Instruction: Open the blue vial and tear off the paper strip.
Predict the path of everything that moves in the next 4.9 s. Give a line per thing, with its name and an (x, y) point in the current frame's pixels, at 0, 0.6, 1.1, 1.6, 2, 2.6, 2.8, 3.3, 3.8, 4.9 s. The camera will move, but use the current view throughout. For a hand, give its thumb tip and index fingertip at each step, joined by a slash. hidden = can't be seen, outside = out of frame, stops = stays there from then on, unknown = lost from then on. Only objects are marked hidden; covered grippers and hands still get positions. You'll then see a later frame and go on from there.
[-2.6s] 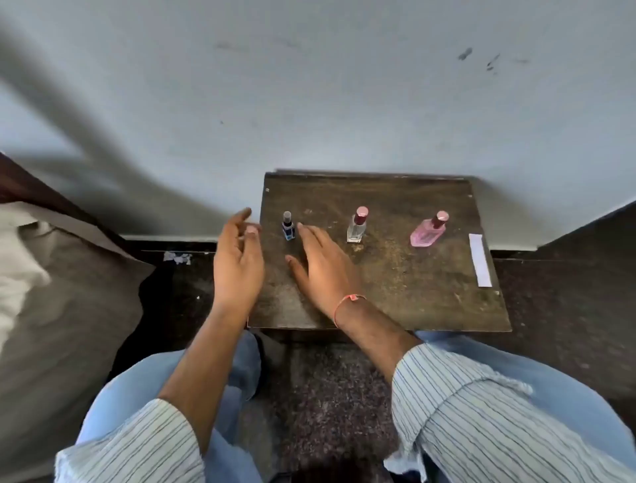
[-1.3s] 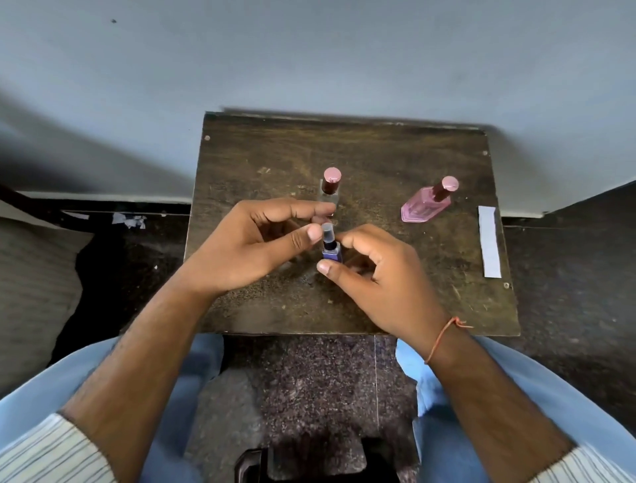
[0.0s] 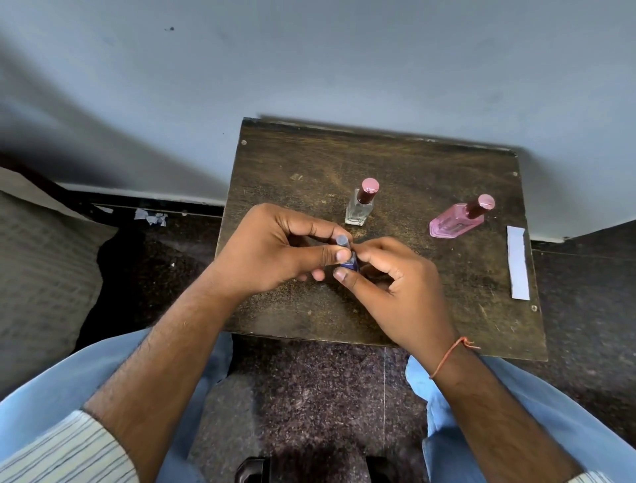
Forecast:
small blue spray vial: (349, 261) (360, 257) (358, 265) (365, 264) (382, 256) (386, 253) (386, 254) (382, 259) (381, 278) (380, 279)
small clear plastic cap: (342, 242) (352, 236) (351, 243) (345, 235) (346, 295) (343, 301) stops
stapled stack of white paper strips: (518, 263) (518, 263) (518, 263) (518, 263) (518, 263) (518, 263) (518, 263) (518, 263) (518, 263) (568, 222)
left hand: (338, 254)/(342, 238) (350, 249)/(350, 236) (347, 256)/(352, 242) (338, 250)/(340, 229) (344, 302)/(350, 287) (346, 306)/(350, 294) (347, 310)/(350, 296) (360, 287)/(359, 261) (369, 279)/(374, 264) (363, 261)/(365, 254)
right hand: (344, 271)/(347, 257) (352, 266)/(355, 250) (352, 278)/(354, 265) (361, 278)/(364, 271) (376, 269)/(379, 260) (385, 271)/(386, 259) (385, 272)/(386, 261) (380, 277)/(385, 255) (375, 291)/(378, 265) (546, 240)/(571, 223)

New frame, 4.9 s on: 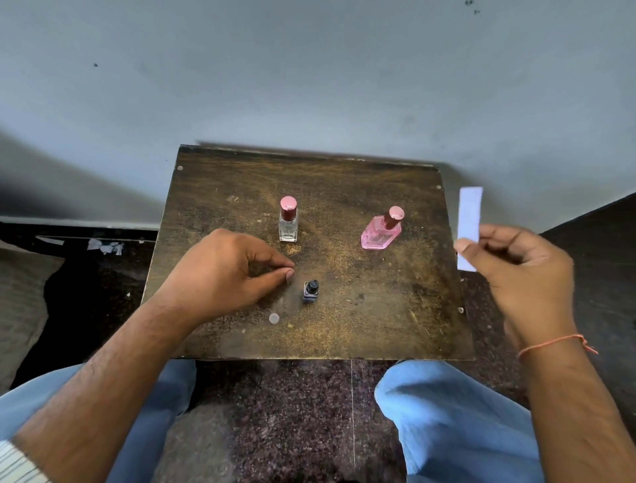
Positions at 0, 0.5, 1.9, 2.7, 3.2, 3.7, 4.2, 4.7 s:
stapled stack of white paper strips: (469, 227) (322, 238) (305, 233) (305, 232) (304, 232) (300, 231) (287, 231) (298, 225)
left hand: (290, 275)/(293, 268) (283, 259)/(294, 243) (283, 256)/(288, 225) (283, 252)/(296, 230) (284, 253)/(294, 222) (289, 245)/(298, 238) (288, 235)/(298, 229) (283, 226)/(283, 233)
right hand: (456, 244)/(473, 228) (327, 266)/(334, 249) (313, 243)/(310, 223) (316, 242)/(312, 222) (310, 243)/(311, 224) (314, 244)/(310, 225) (303, 246)/(305, 225) (327, 234)/(328, 208)

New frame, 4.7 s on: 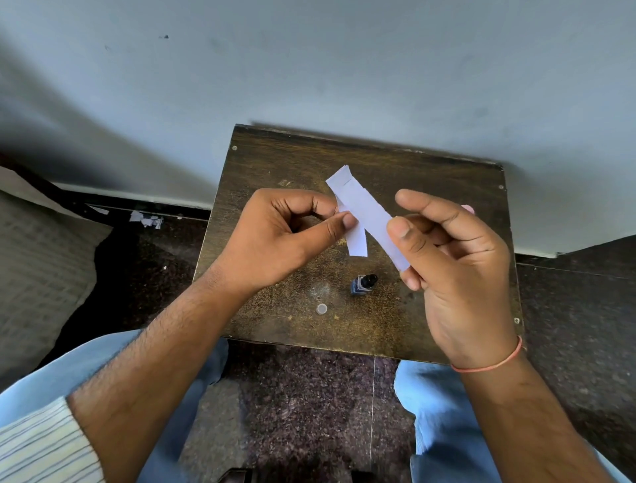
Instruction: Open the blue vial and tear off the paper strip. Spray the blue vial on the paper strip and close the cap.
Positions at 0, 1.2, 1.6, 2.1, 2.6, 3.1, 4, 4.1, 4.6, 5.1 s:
stapled stack of white paper strips: (373, 218) (351, 245) (345, 247) (335, 235) (324, 233) (331, 235) (329, 251) (329, 250) (404, 244) (520, 272)
single white paper strip: (355, 235) hidden hidden hidden (316, 252) (323, 258) (323, 258) (323, 259) (318, 223) (310, 198)
left hand: (351, 216)/(349, 224) (339, 223)/(349, 207) (332, 222)/(341, 209) (331, 228)/(341, 209) (330, 221)/(342, 204) (331, 222)/(340, 213) (329, 215)/(335, 211) (332, 217)/(338, 211) (316, 197)/(308, 173) (310, 205)/(313, 172)
right hand: (404, 230)/(404, 202) (361, 235)/(370, 214) (356, 236)/(361, 221) (352, 230)/(363, 210) (344, 228)/(364, 218) (352, 235)/(376, 223) (357, 234)/(415, 228) (358, 235)/(416, 229) (410, 233)/(453, 209) (514, 256)/(519, 248)

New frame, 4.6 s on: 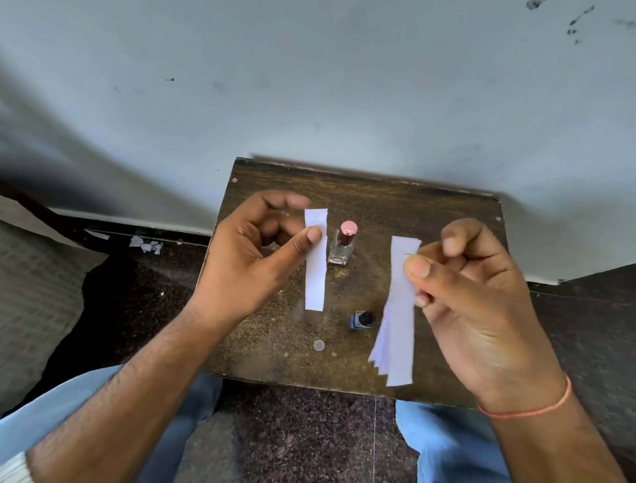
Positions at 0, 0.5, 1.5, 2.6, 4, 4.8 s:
small blue spray vial: (361, 320) (361, 320) (361, 320) (383, 299) hidden hidden
stapled stack of white paper strips: (399, 311) (518, 317) (465, 316) stops
single white paper strip: (316, 260) (320, 237) (301, 272) (301, 275) (324, 298) (322, 297)
left hand: (314, 234)/(306, 210) (308, 242)/(312, 209) (303, 294)/(313, 219) (302, 308)/(314, 236) (312, 329)/(331, 297) (312, 327)/(332, 295)
right hand: (408, 279)/(450, 253) (516, 295)/(521, 285) (377, 352)/(369, 289) (386, 263)/(367, 308) (358, 261)/(382, 314) (356, 257)/(382, 311)

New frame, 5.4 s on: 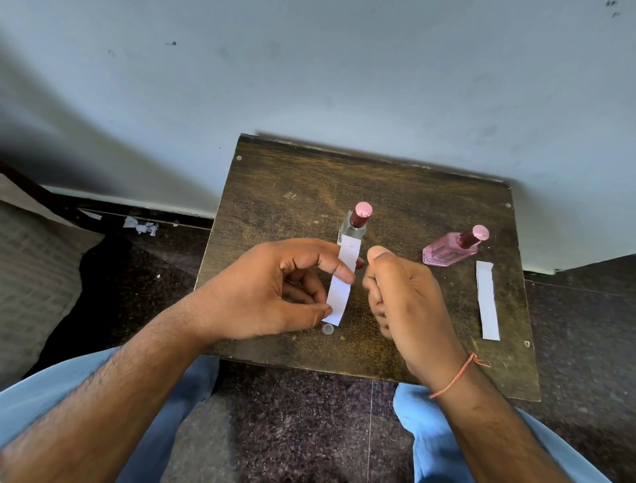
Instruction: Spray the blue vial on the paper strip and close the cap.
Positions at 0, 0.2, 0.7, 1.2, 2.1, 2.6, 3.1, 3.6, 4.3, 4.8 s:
small blue spray vial: hidden (378, 279) hidden hidden (375, 289) (381, 280) (393, 275) (397, 274) (355, 274) (332, 269)
small clear plastic cap: (328, 330) (328, 330) (328, 330) (328, 330) (328, 330) (334, 327) (383, 343) (374, 310) (323, 260) (296, 252)
single white paper strip: (342, 281) (337, 278) (287, 261) (277, 259) stops
left hand: (322, 311)/(345, 280) (321, 309)/(344, 267) (277, 289)/(304, 231) (275, 285)/(293, 221) (293, 287)/(315, 252) (333, 330)/(342, 318) (377, 355)/(381, 313) (374, 316)/(377, 298) (323, 261)/(324, 244) (307, 262)/(309, 246)
right hand: (370, 249)/(382, 297) (371, 239)/(381, 294) (358, 240)/(373, 294) (364, 244)/(378, 299) (368, 247)/(373, 299) (379, 270)/(362, 277) (394, 273)/(376, 270) (399, 275)/(384, 268) (354, 278)/(345, 262) (329, 275)/(320, 257)

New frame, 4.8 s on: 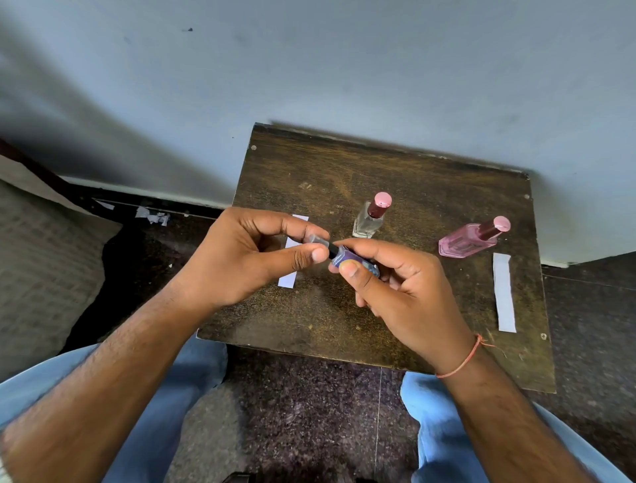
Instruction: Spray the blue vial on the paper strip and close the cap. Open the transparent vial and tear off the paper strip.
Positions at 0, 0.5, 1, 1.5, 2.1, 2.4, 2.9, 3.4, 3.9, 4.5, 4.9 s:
small blue spray vial: (352, 259) (315, 241) (298, 206) (304, 209) (304, 214) (303, 213) (303, 213) (303, 213) hidden hidden hidden
small clear plastic cap: (318, 242) (282, 224) (287, 188) (301, 191) (304, 199) stops
transparent vial with pink cap: (371, 218) (371, 218) (371, 218) (371, 218) (371, 218) (371, 218) (371, 218) (371, 218) (371, 218) (366, 241) (393, 254)
left hand: (328, 252)/(329, 236) (303, 257)/(308, 235) (294, 213)/(301, 194) (301, 216)/(311, 197) (296, 223)/(307, 201) (291, 221)/(304, 201) (282, 225)/(303, 189) (242, 183)/(271, 159) (306, 208)/(304, 189) (361, 221)/(358, 174) (390, 243)/(403, 207)
right hand: (348, 265)/(338, 248) (331, 260)/(329, 217) (360, 263)/(348, 243) (383, 264)/(372, 246) (379, 266)/(366, 246) (377, 267)/(366, 248) (379, 266)/(369, 246) (388, 257)/(382, 249) (374, 238)/(391, 199) (362, 254)/(366, 235) (388, 267)/(392, 237)

